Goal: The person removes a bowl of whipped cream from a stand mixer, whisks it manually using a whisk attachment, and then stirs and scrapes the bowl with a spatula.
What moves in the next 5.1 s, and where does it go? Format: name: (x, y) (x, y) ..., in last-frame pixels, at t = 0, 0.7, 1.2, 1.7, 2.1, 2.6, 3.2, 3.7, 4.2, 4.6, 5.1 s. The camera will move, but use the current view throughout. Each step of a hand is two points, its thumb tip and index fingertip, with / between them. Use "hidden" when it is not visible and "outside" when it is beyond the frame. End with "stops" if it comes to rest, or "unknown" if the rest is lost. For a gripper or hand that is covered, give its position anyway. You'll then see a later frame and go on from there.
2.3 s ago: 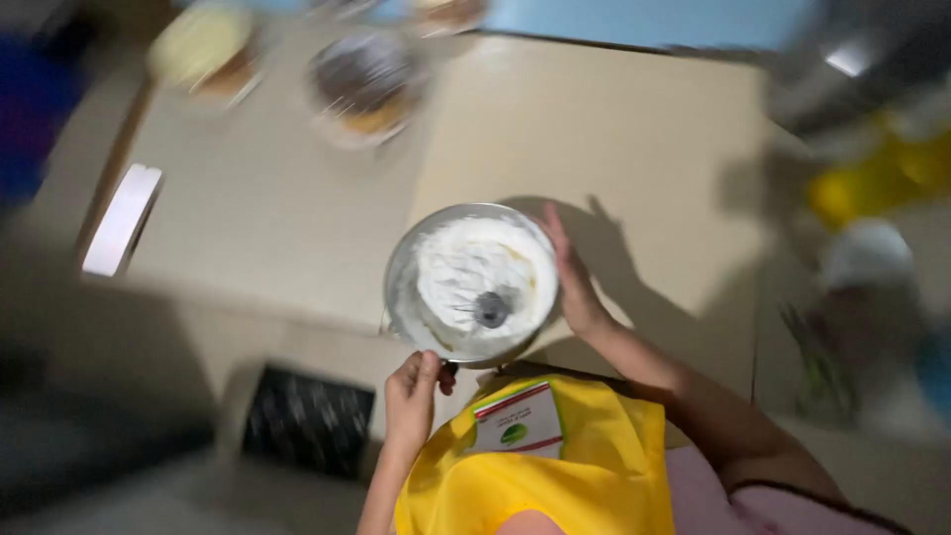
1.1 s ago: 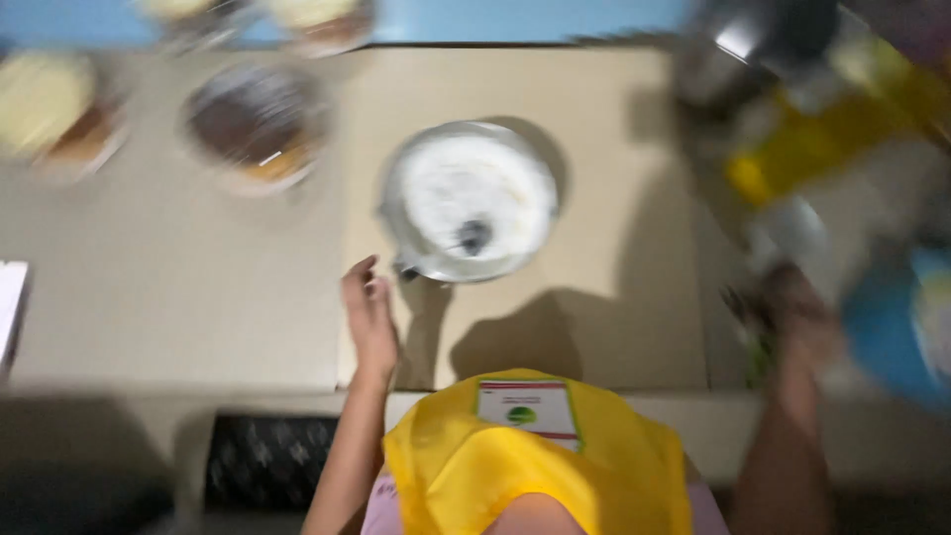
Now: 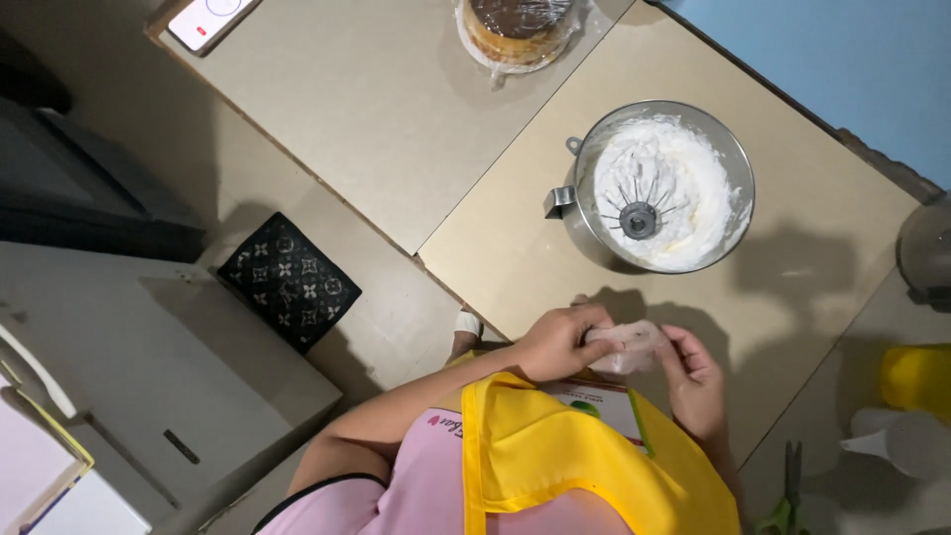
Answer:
steel mixing bowl of whipped cream: (663, 187) (663, 187) (662, 189) (635, 215) (634, 243) (629, 247) (628, 252) (655, 251) stops
wire whisk attachment: (642, 202) (642, 202) (642, 202) (639, 222) (628, 240) (653, 244) (660, 242) (685, 253) (672, 263) (684, 238) (651, 200)
small pinkish cloth: (627, 346) (706, 351) (741, 331) stops
left hand: (614, 345)/(612, 333) (595, 301)/(593, 298) (597, 250)/(569, 160) (598, 299)/(540, 212) (585, 324)/(534, 235) (587, 327)/(534, 239) (579, 330)/(537, 238) (682, 242)/(710, 205) (694, 242)/(688, 207) (702, 187)/(672, 173) (604, 72)/(607, 101)
right hand: (661, 341)/(656, 328) (699, 367)/(714, 353) (696, 322)/(708, 306) (635, 231)/(654, 216) (629, 223)/(652, 226) (661, 227)/(683, 229) (645, 224)/(671, 222) (721, 259)/(721, 240) (669, 252)/(675, 254) (693, 251)/(689, 250) (682, 275)/(683, 264)

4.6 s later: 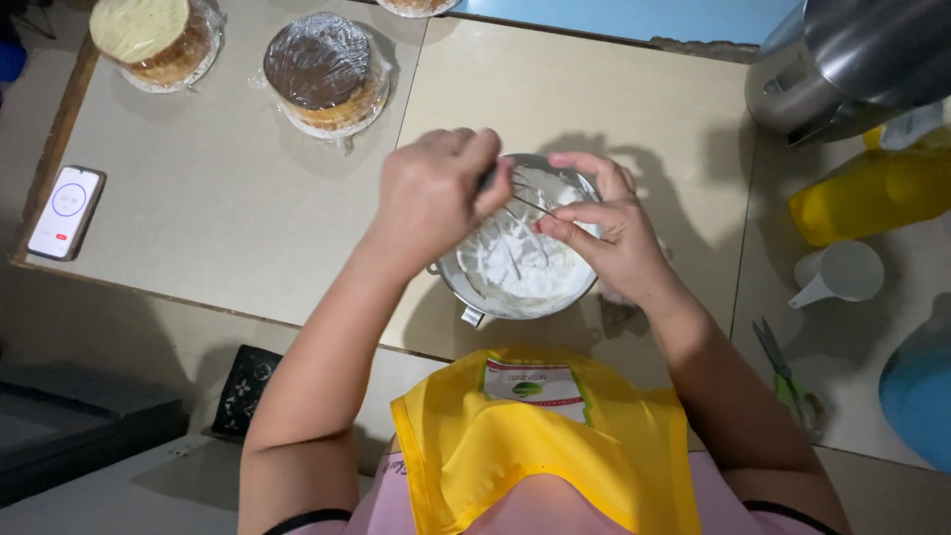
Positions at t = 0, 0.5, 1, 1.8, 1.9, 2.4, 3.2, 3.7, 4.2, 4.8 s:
wire whisk attachment: (513, 223) (475, 203) (491, 228) (480, 205) (480, 207) (471, 202) (484, 214) (478, 211) (503, 227) (474, 200)
left hand: (511, 170)/(485, 170) (376, 122)/(397, 141) (466, 177)/(452, 186) (406, 139)/(411, 156) (388, 132)/(398, 154) (396, 141)/(404, 157) (453, 166)/(439, 173) (393, 140)/(402, 162) (497, 186)/(469, 192) (392, 136)/(397, 165)
right hand: (543, 223)/(540, 224) (551, 245)/(547, 236) (540, 231)/(538, 218) (540, 237)/(529, 236) (546, 245)/(537, 242) (558, 241)/(561, 233) (525, 230)/(516, 233) (542, 251)/(537, 247) (512, 228)/(506, 221) (534, 237)/(525, 233)

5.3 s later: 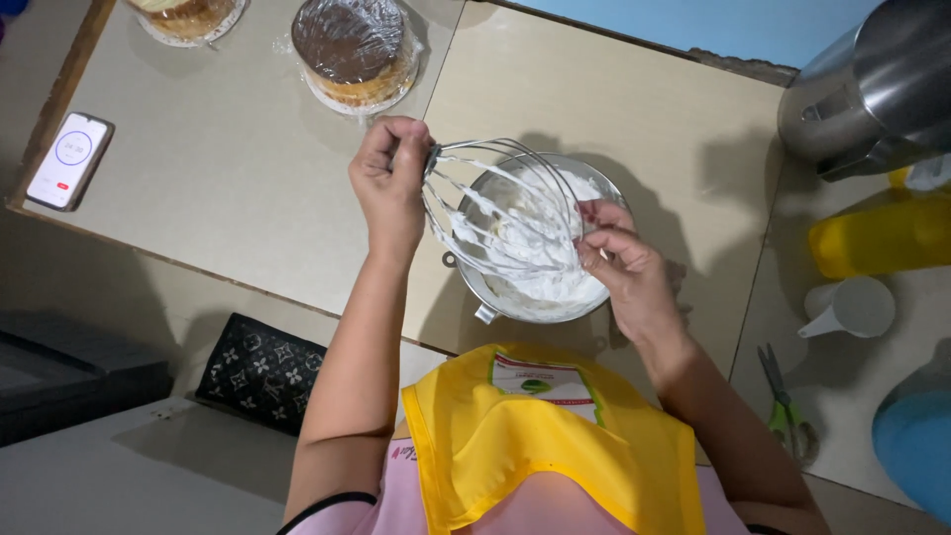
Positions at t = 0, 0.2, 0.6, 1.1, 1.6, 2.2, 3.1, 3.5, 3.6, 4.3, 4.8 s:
wire whisk attachment: (499, 202) (497, 200) (527, 228) (529, 228) (511, 208) (493, 205) (508, 207) (496, 197) (511, 206) (508, 188) (499, 193)
left hand: (419, 125)/(426, 137) (426, 131)/(427, 143) (532, 186)/(511, 181) (534, 188)/(515, 181) (455, 140)/(454, 151) (458, 144)/(449, 155) (466, 133)/(456, 153) (460, 137)/(448, 151) (492, 154)/(473, 159) (475, 134)/(451, 149) (439, 124)/(431, 144)
right hand: (573, 243)/(578, 235) (584, 242)/(587, 234) (549, 219)/(546, 204) (546, 224)/(538, 219) (558, 236)/(547, 233) (571, 234)/(569, 228) (549, 246)/(539, 241) (575, 240)/(572, 235) (570, 234)/(564, 222) (546, 225)/(540, 221) (567, 233)/(556, 235)

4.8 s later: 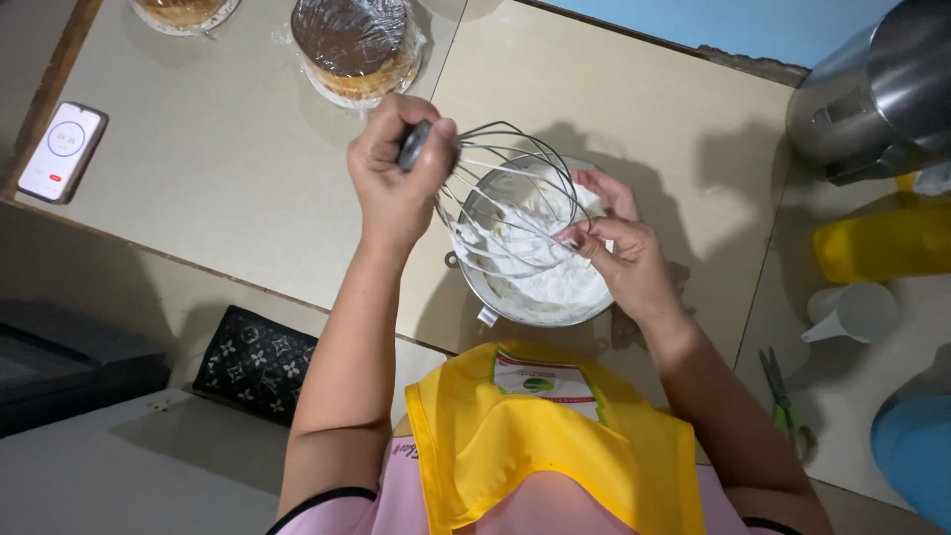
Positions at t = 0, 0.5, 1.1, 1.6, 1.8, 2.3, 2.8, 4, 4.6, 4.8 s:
wire whisk attachment: (505, 193) (507, 199) (535, 219) (510, 195) (511, 198) (517, 213) (532, 217) (547, 225) (511, 190) (514, 205)
left hand: (446, 122)/(436, 142) (471, 140)/(454, 153) (532, 166)/(504, 169) (462, 125)/(434, 134) (449, 123)/(444, 130) (502, 170)/(483, 163) (533, 177)/(514, 169) (549, 178)/(520, 180) (457, 120)/(437, 143) (462, 138)/(450, 142)
right hand: (573, 234)/(561, 235) (581, 230)/(580, 219) (550, 223)/(546, 221) (576, 237)/(565, 241) (579, 240)/(571, 243) (577, 225)/(573, 214) (561, 231)/(552, 226) (551, 222)/(545, 218) (577, 230)/(571, 225) (577, 231)/(577, 224)

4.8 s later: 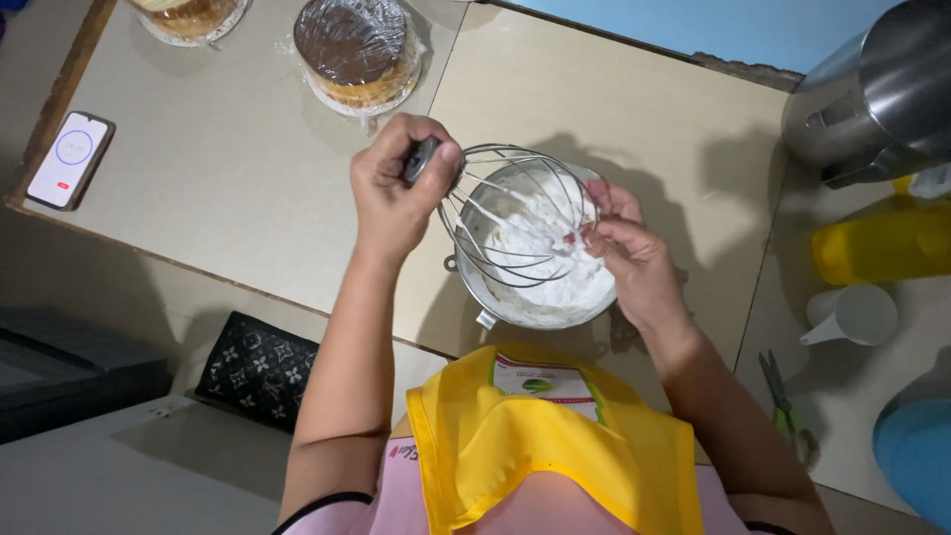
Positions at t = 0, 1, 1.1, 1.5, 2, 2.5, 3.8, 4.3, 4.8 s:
wire whisk attachment: (510, 210) (530, 233) (524, 224) (500, 211) (523, 222) (513, 201) (470, 191) (481, 195) (495, 208)
left hand: (458, 144)/(447, 148) (542, 192)/(519, 183) (526, 183)/(504, 174) (454, 144)/(443, 154) (523, 179)/(501, 172) (499, 151)/(476, 152) (403, 135)/(401, 153) (422, 139)/(418, 159) (439, 151)/(431, 168)
right hand: (573, 235)/(573, 228) (539, 227)/(543, 230) (545, 229)/(543, 230) (551, 245)/(545, 241) (555, 227)/(550, 216) (545, 229)/(536, 227) (564, 243)/(582, 203) (612, 257)/(675, 197) (614, 267)/(700, 214)

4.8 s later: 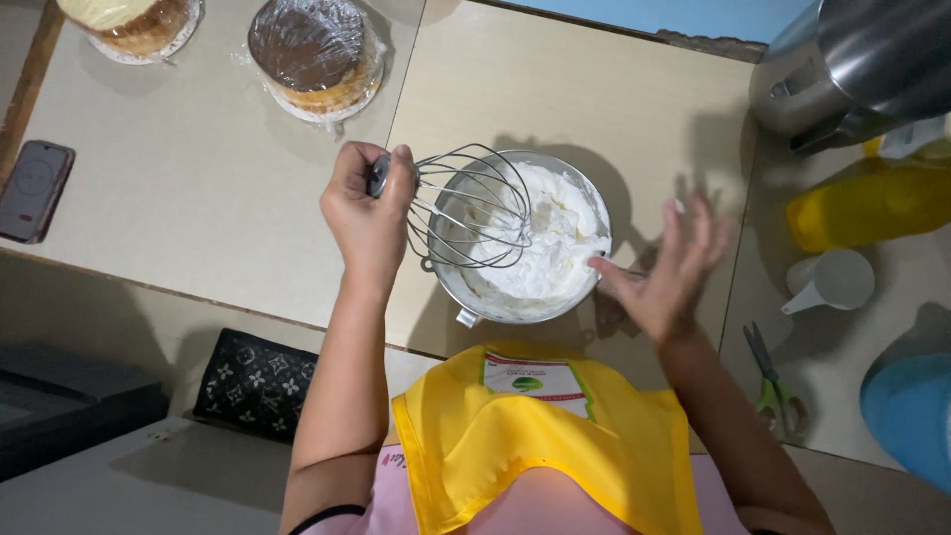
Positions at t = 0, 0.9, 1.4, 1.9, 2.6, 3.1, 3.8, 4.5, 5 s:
wire whisk attachment: (462, 205) (486, 206) (501, 209) (480, 197) (456, 200) (464, 201) (474, 203) (468, 213) (461, 205)
left hand: (399, 152)/(393, 170) (428, 151)/(420, 171) (480, 163)/(447, 178) (454, 153)/(419, 169) (367, 142)/(369, 161) (381, 140)/(383, 159) (391, 124)/(394, 157) (389, 133)/(392, 152) (366, 141)/(374, 157)
right hand: (590, 253)/(669, 193) (668, 224)/(586, 203) (579, 251)/(575, 219) (514, 221)/(517, 223) (541, 239)/(540, 231) (534, 237)/(528, 237) (535, 239)/(528, 240) (559, 230)/(553, 222) (544, 241)/(544, 228)

